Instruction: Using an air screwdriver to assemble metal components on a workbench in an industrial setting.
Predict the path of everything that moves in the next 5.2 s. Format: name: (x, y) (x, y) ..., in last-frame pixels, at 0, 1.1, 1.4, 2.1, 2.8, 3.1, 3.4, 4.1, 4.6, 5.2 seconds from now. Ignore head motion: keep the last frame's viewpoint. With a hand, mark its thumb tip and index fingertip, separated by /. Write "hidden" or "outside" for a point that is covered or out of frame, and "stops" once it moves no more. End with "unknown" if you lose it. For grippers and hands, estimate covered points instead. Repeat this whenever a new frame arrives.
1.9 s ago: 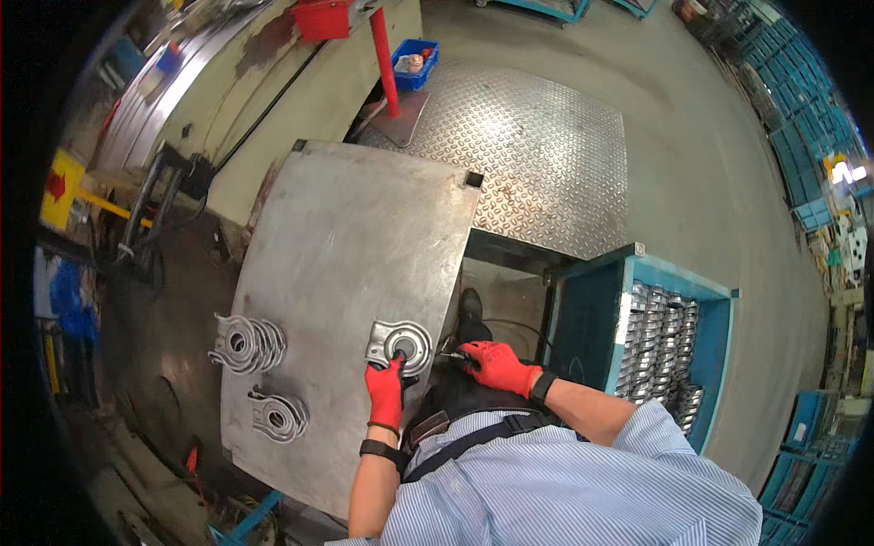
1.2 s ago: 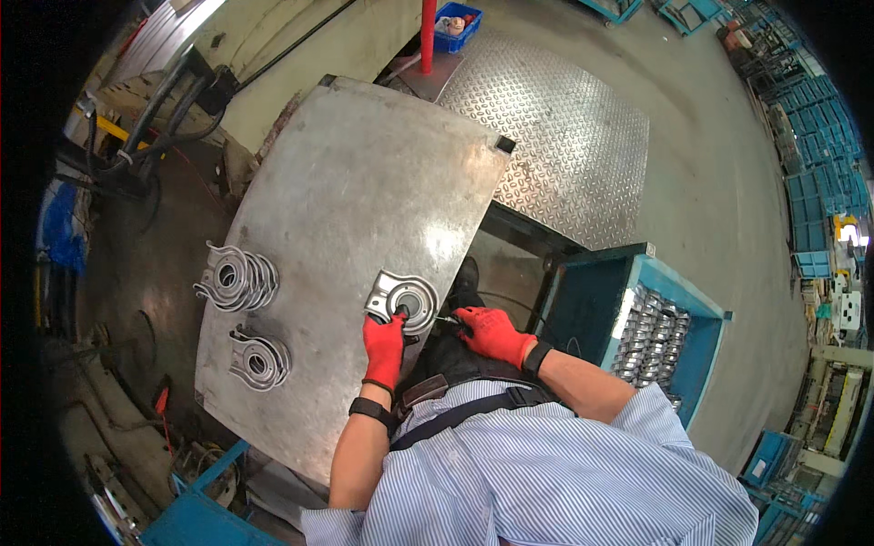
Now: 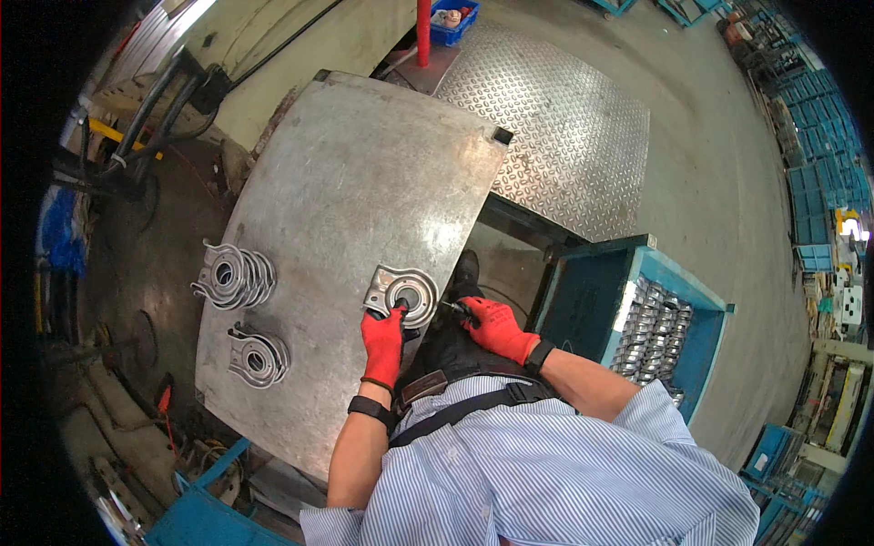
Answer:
air screwdriver: (463, 310) (464, 304) (455, 314) (470, 306) (467, 304) (462, 304) (482, 282) (589, 225) (610, 227) (589, 220)
round metal bracket: (404, 296) (398, 299) (397, 300) (369, 339) (262, 360) (259, 361) (252, 365) stops
left hand: (403, 306)/(391, 296) (396, 309)/(389, 299) (394, 310)/(393, 301) (366, 357)/(361, 354) (257, 377)/(253, 379) (248, 381)/(233, 381) (202, 271)/(177, 261) outside outside outside
right hand: (464, 324)/(460, 303) (464, 318)/(462, 293) (458, 330)/(453, 305) (468, 316)/(462, 294) (465, 317)/(461, 296) (459, 313)/(457, 291) (478, 291)/(480, 272) (582, 230)/(589, 224) (604, 224)/(605, 221) (583, 216)/(584, 214)

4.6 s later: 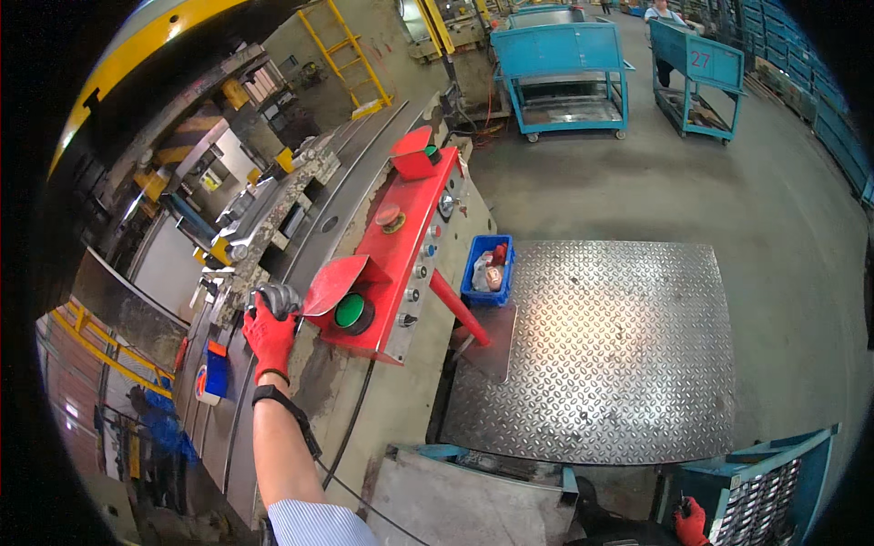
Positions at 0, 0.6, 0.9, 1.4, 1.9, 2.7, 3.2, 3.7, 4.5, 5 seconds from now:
air screwdriver: (684, 508) (670, 494) (664, 490) (653, 499) (622, 531) outside outside stops
round metal bracket: (277, 300) (273, 339) (266, 378) outside outside outside outside outside stops
left hand: (293, 315)/(255, 292) (298, 363)/(255, 322) (285, 399)/(247, 367) outside outside outside outside outside outside outside
right hand: (677, 512)/(681, 500) (663, 495)/(666, 487) (653, 497)/(658, 487) (645, 507)/(645, 495) (617, 538)/(612, 528) outside outside stops

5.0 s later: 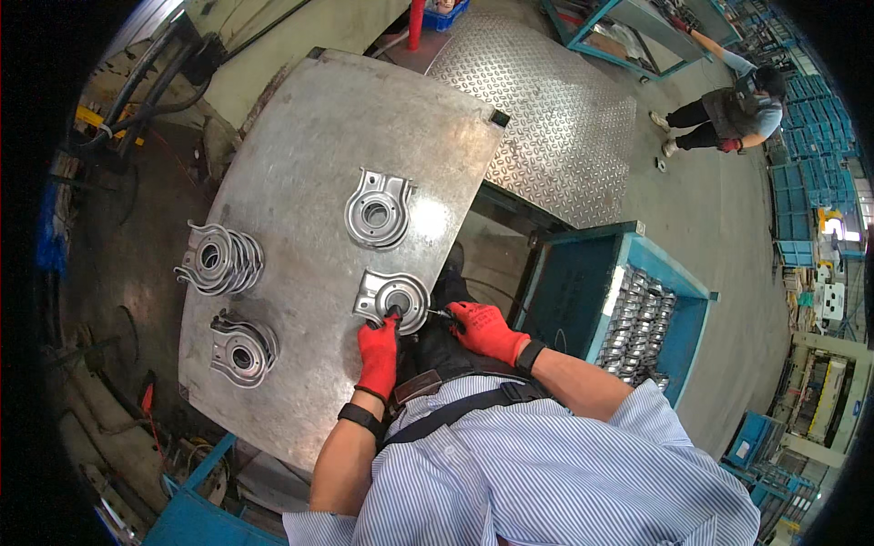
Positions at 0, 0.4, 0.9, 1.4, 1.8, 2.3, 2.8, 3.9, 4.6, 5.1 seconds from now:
air screwdriver: (449, 317) (449, 320) (446, 318) (443, 317) (444, 316) (458, 302) (474, 300) (459, 303) (456, 311) (450, 320)
round metal bracket: (395, 302) (394, 302) (393, 302) (393, 301) (393, 301) (389, 307) (229, 360) hidden hidden (241, 362)
round metal bracket: (377, 212) (377, 212) (377, 212) (377, 212) (377, 212) (377, 212) (377, 212) (374, 211) (345, 276) (381, 305)
left hand: (393, 313)/(391, 324) (394, 311)/(391, 325) (392, 312)/(391, 327) (388, 312)/(389, 329) (384, 313)/(387, 329) (384, 318)/(382, 323) (226, 369)/(215, 369) (341, 216)/(329, 208) (323, 286)/(325, 284) (382, 320)/(382, 313)
right hand: (452, 331)/(450, 310) (451, 333)/(448, 312) (451, 332)/(446, 309) (447, 330)/(443, 308) (447, 329)/(442, 307) (456, 315)/(454, 291) (469, 310)/(466, 290) (457, 315)/(461, 293) (454, 324)/(458, 300) (452, 333)/(447, 311)

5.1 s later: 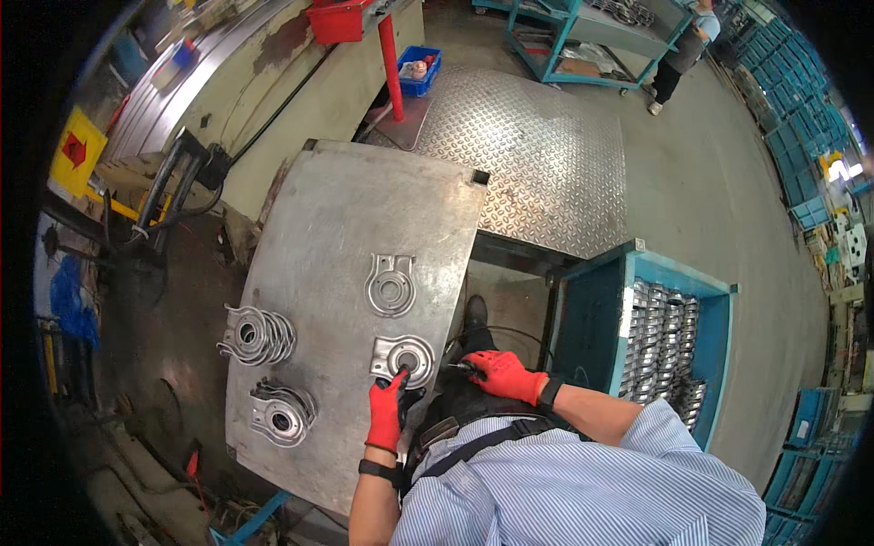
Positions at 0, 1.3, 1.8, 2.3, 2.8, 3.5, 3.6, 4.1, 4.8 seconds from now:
air screwdriver: (468, 367) (462, 366) (461, 357) (452, 367) (442, 365) (453, 360) (462, 358) (457, 363) (469, 356)
left hand: (407, 375)/(407, 369) (409, 371)/(404, 368) (405, 370)/(404, 371) (404, 370)/(403, 370) (405, 343)/(402, 342) (401, 354)/(401, 357) (400, 365)/(400, 367) (406, 370)/(407, 381) (405, 373)/(407, 376)
right hand: (472, 379)/(465, 360) (465, 379)/(459, 359) (463, 373)/(461, 352) (461, 377)/(454, 361) (447, 375)/(443, 358) (457, 369)/(454, 350) (462, 370)/(460, 351) (462, 377)/(454, 355) (470, 368)/(461, 347)

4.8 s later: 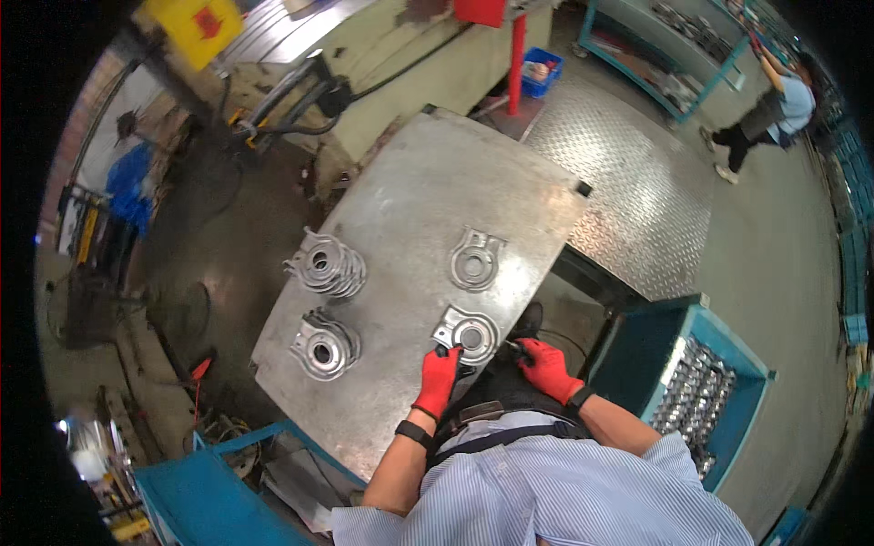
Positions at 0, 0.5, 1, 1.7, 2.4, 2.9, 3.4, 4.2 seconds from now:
air screwdriver: (522, 352) (536, 349) (530, 349) (540, 350) (550, 353) (545, 351) (533, 352) (517, 355)
round metal bracket: (467, 336) (335, 360) (318, 347) hidden hidden hidden hidden (317, 351)
round metal bracket: (475, 262) (475, 262) (475, 262) (475, 262) (458, 266) (451, 290) (447, 327) (471, 330)
left hand: (457, 349)/(456, 353) (333, 381)/(325, 380) (314, 362)/(310, 369) (437, 281)/(418, 261) (443, 257)/(434, 243) (432, 299)/(432, 290) (428, 321)/(438, 323) (468, 336)/(464, 327)
right hand: (518, 364)/(517, 341) (531, 363)/(530, 342) (527, 363)/(528, 343) (535, 358)/(541, 341) (546, 360)/(551, 346) (540, 360)/(545, 342) (532, 362)/(538, 342) (518, 368)/(517, 348)

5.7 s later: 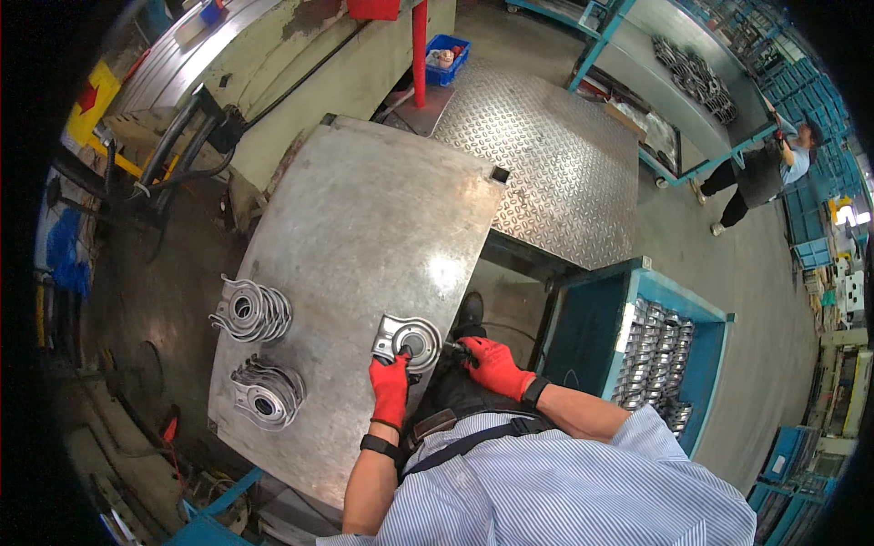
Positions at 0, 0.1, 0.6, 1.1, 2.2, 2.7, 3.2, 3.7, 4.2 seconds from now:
air screwdriver: (463, 352) (463, 350) (447, 360) (444, 355) (457, 355) (455, 357) (459, 360) (473, 346) (481, 344)
round metal bracket: (410, 344) (409, 344) (401, 346) (399, 344) (403, 345) (404, 344) (408, 344) (372, 350) (351, 374)
left hand: (407, 349)/(397, 340) (406, 350)/(396, 341) (398, 355)/(391, 347) (403, 336)/(397, 329) (398, 353)/(389, 342) (399, 354)/(389, 342) (406, 352)/(396, 344) (370, 356)/(357, 350) (357, 391)/(337, 382)
right hand: (463, 365)/(459, 343) (463, 365)/(459, 342) (455, 371)/(453, 356) (447, 369)/(444, 347) (461, 367)/(457, 346) (457, 371)/(455, 348) (461, 370)/(458, 350) (470, 358)/(469, 338) (480, 357)/(477, 336)

